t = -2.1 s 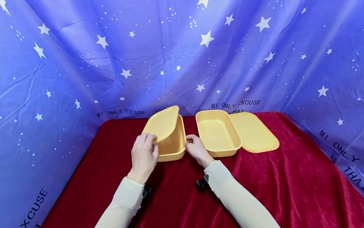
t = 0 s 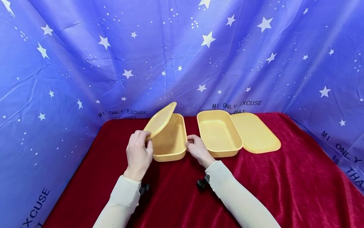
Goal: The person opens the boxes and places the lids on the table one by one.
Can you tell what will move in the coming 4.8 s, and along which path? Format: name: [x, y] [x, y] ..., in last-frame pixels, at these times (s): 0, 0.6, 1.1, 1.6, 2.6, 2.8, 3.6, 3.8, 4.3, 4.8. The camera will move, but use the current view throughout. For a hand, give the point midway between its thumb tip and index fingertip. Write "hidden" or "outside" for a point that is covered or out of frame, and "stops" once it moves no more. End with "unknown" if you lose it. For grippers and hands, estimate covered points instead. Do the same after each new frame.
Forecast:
yellow plastic lid: [160, 121] [159, 119] [158, 118] [156, 117] [153, 115] [152, 115] [148, 115] [147, 115] [144, 117] [141, 117]
left hand: [153, 137] [151, 135] [149, 134] [148, 134] [145, 133] [144, 133] [140, 133] [139, 132] [136, 132] [133, 132]

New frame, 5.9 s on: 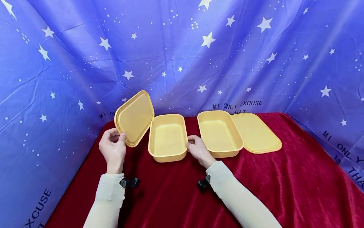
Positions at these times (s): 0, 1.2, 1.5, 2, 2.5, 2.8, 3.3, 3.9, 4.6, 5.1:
yellow plastic lid: [135, 118] [129, 121] [128, 122] [127, 124] [126, 127] [125, 128] [125, 130] [125, 132] [125, 134] [126, 136]
left hand: [125, 133] [120, 136] [119, 137] [118, 140] [117, 142] [117, 143] [118, 145] stops

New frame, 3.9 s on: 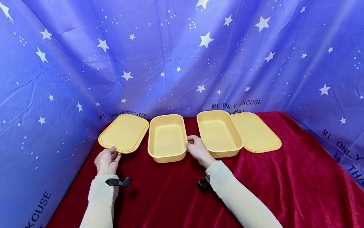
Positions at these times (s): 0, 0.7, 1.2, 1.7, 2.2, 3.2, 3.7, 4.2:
yellow plastic lid: [124, 133] [125, 135] [125, 137] [127, 138] [128, 139] stops
left hand: [118, 147] [118, 148] [119, 148] [122, 151] [123, 154] [117, 160] stops

